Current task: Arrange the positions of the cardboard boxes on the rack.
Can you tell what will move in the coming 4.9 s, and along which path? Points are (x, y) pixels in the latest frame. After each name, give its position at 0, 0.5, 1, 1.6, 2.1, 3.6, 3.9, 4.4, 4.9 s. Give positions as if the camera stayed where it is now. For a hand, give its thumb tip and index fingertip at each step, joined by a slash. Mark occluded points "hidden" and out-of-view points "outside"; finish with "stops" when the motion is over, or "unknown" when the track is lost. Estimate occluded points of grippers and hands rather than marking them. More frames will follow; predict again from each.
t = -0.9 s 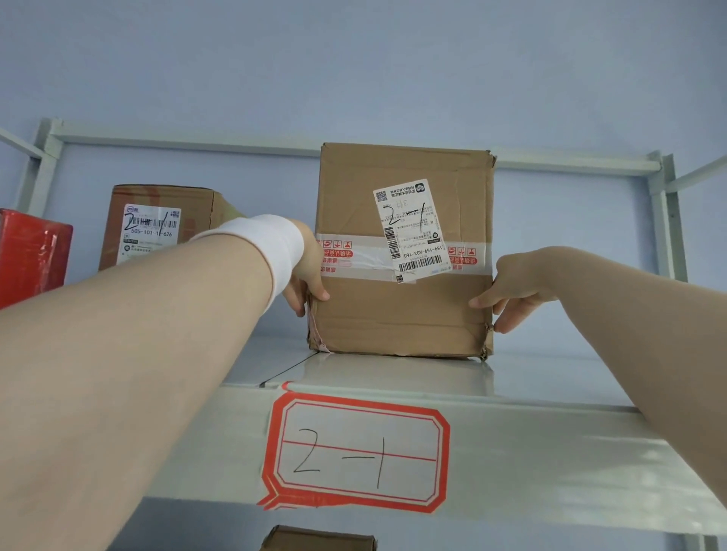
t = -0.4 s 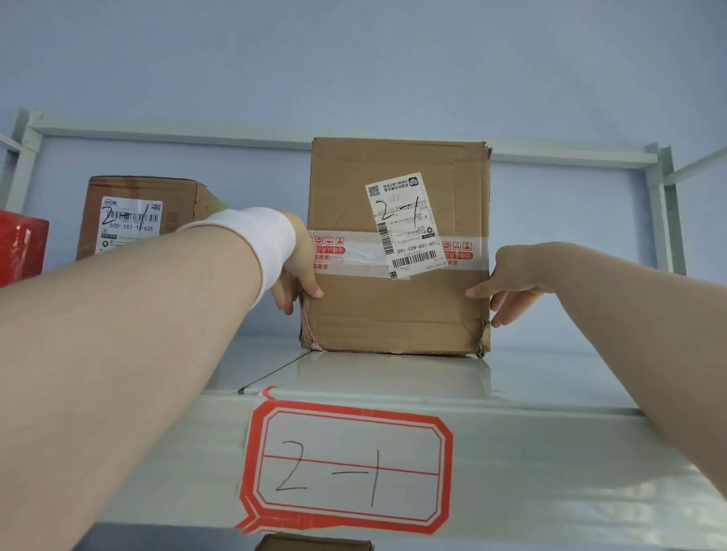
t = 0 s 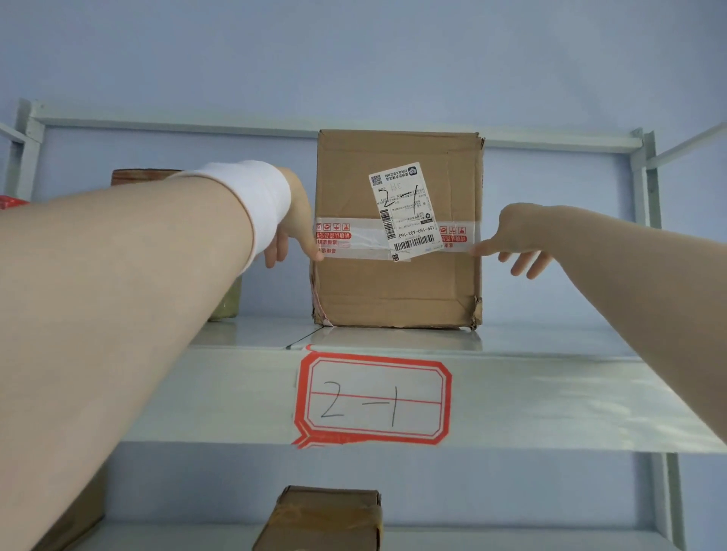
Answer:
medium cardboard box with orange tape: (321, 525) (321, 525) (321, 525) (321, 525) (321, 525) outside outside outside outside
left hand: (322, 263)/(293, 232) (308, 235)/(267, 211) (213, 196)/(239, 114) unknown
right hand: (462, 256)/(488, 251) (461, 242)/(528, 238) (464, 270)/(512, 233) unknown

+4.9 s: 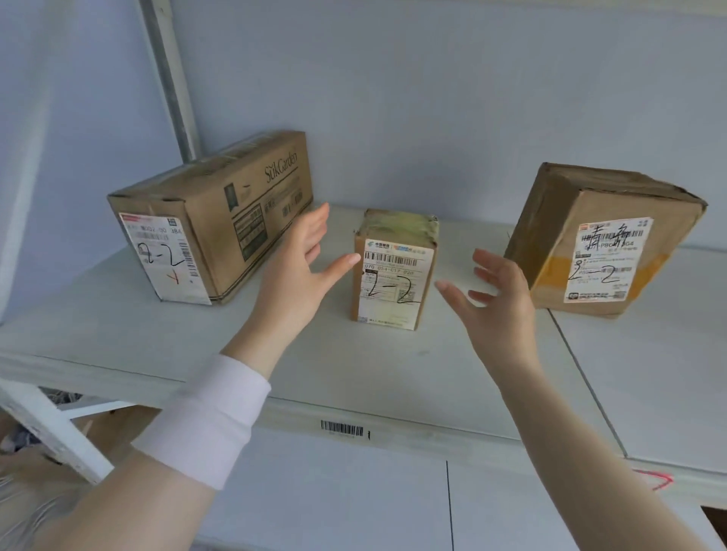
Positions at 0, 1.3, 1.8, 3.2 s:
small cardboard box with yellow-green tape: (394, 270) (418, 243) stops
long SukGarden cardboard box: (216, 218) (216, 218) (216, 218) (279, 222)
left hand: (359, 258)/(330, 204) (395, 274)/(385, 242) (368, 272)/(349, 230) (201, 257)/(193, 221)
right hand: (439, 279)/(477, 249) (425, 278)/(439, 254) (426, 272)/(472, 246) (224, 272)/(258, 244)

